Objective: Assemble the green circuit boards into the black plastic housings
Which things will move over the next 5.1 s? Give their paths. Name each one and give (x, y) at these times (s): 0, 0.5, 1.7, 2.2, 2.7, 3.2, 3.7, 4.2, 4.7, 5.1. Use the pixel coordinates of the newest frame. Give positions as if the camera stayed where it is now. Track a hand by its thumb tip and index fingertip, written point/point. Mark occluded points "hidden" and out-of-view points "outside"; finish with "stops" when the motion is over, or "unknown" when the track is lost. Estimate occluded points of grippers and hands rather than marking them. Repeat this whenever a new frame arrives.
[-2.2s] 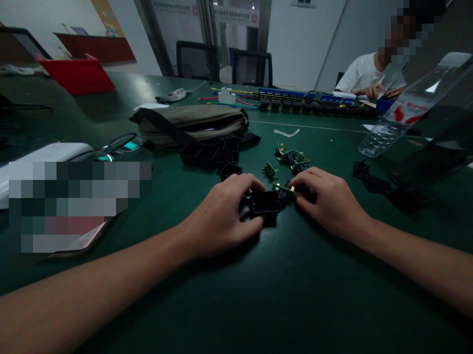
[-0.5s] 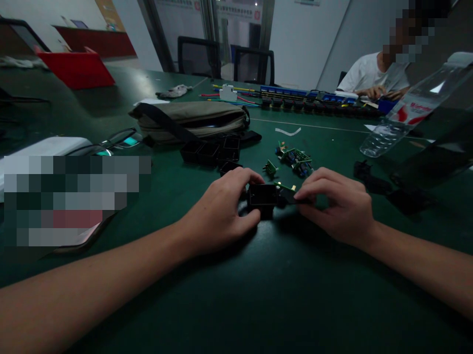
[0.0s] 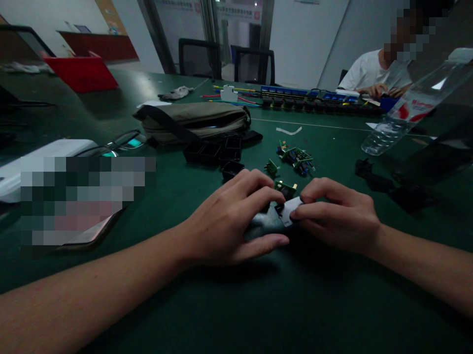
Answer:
black plastic housing box: (262, 191) (261, 189) (258, 194) (260, 196) (259, 197) (265, 192) (264, 191) (269, 184) stops
flat black plastic cover plate: (291, 210) (284, 223) (284, 230) (286, 214) (284, 222) (283, 217) (278, 221) (276, 213) (276, 200) (282, 200)
left hand: (283, 237)/(285, 203) (286, 243)/(275, 224) (261, 202)/(261, 177) (262, 208)/(262, 183) (271, 213)/(266, 186) (262, 208)/(265, 188) (258, 205)/(260, 190) (269, 207)/(259, 217) (272, 195)/(262, 216) (284, 201)/(271, 216)
right hand: (299, 215)/(292, 221) (298, 233)/(288, 231) (290, 247)/(281, 226) (287, 228)/(283, 209) (288, 236)/(280, 216) (284, 226)/(284, 212) (285, 228)/(278, 211) (284, 222)/(275, 204) (284, 214)/(282, 193) (290, 201)/(283, 192)

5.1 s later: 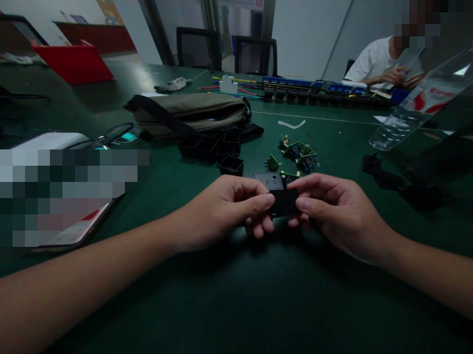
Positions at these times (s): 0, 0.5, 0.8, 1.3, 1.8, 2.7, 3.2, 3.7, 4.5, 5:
left hand: (287, 204)/(271, 219) (280, 216)/(267, 211) (279, 214)/(264, 209) (275, 211)/(264, 211) (276, 212)/(267, 213) (274, 213)/(267, 213) stops
right hand: (294, 203)/(285, 192) (296, 209)/(288, 195) (297, 208)/(296, 209) (298, 208)/(298, 212) (300, 206)/(302, 213) (298, 208)/(301, 212) (298, 209)/(299, 213) (298, 210)/(299, 214) stops

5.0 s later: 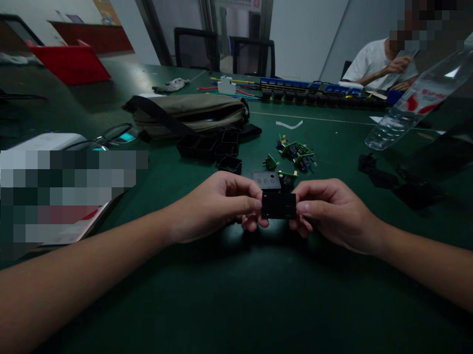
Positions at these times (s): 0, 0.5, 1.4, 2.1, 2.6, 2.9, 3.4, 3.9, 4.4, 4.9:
left hand: (269, 212)/(263, 213) (267, 211)/(264, 212) (270, 211)/(267, 213) (276, 211)/(263, 215) (277, 210)/(265, 215) (278, 209)/(263, 217) (277, 211)/(265, 219) (276, 212)/(266, 218) (276, 213)/(266, 215) (275, 216)/(264, 219)

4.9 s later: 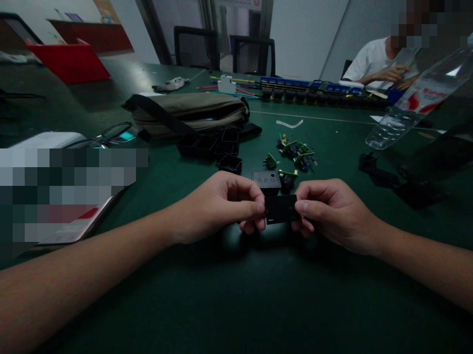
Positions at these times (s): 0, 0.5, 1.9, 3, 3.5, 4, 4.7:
flat black plastic cover plate: (281, 208) (282, 215) (283, 212) (280, 218) (279, 219) (278, 218) (281, 208)
left hand: (274, 215)/(264, 218) (275, 216)/(264, 219) (278, 223)/(261, 220) (266, 232)/(258, 225) (264, 232)/(256, 227) (264, 233)/(256, 227) (274, 222)/(259, 222)
right hand: (292, 206)/(299, 216) (294, 209)/(299, 219) (293, 210)/(299, 218) (290, 220)/(301, 228) (289, 224)/(301, 231) (288, 231)/(300, 232) (293, 207)/(296, 218)

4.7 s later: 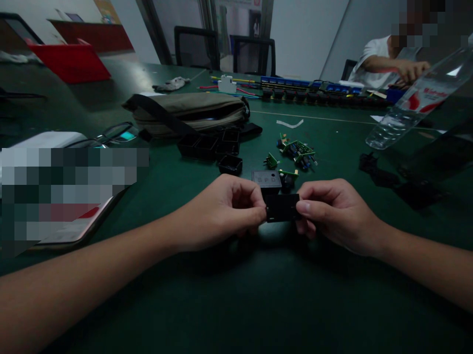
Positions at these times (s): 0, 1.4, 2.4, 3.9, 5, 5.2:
left hand: (276, 222)/(260, 221) (280, 223)/(262, 218) (264, 227)/(255, 221) (270, 207)/(258, 207) (275, 201)/(256, 208) (275, 202)/(261, 209)
right hand: (294, 207)/(297, 218) (293, 212)/(297, 219) (293, 221)/(300, 228) (293, 206)/(297, 217) (296, 201)/(297, 211) (297, 201)/(302, 212)

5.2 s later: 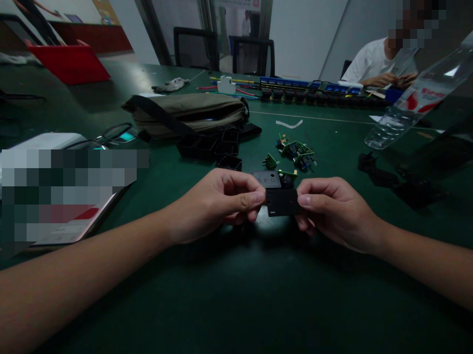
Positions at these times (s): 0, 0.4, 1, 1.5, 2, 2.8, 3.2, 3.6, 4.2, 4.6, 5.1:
left hand: (274, 201)/(260, 208) (274, 208)/(266, 209) (275, 207)/(263, 209) (277, 203)/(262, 206) (276, 205)/(264, 207) (275, 205)/(263, 207) (271, 209)/(264, 210) (270, 219)/(264, 218) (270, 214)/(261, 214) (281, 204)/(262, 212) (273, 208)/(262, 215)
right hand: (296, 200)/(301, 211) (295, 199)/(301, 210) (296, 203)/(296, 213) (295, 202)/(298, 214) (295, 200)/(300, 214) (295, 200)/(300, 216) (295, 203)/(298, 215) (293, 207)/(294, 219) (291, 202)/(294, 214) (292, 198)/(294, 209) (306, 207)/(303, 209)

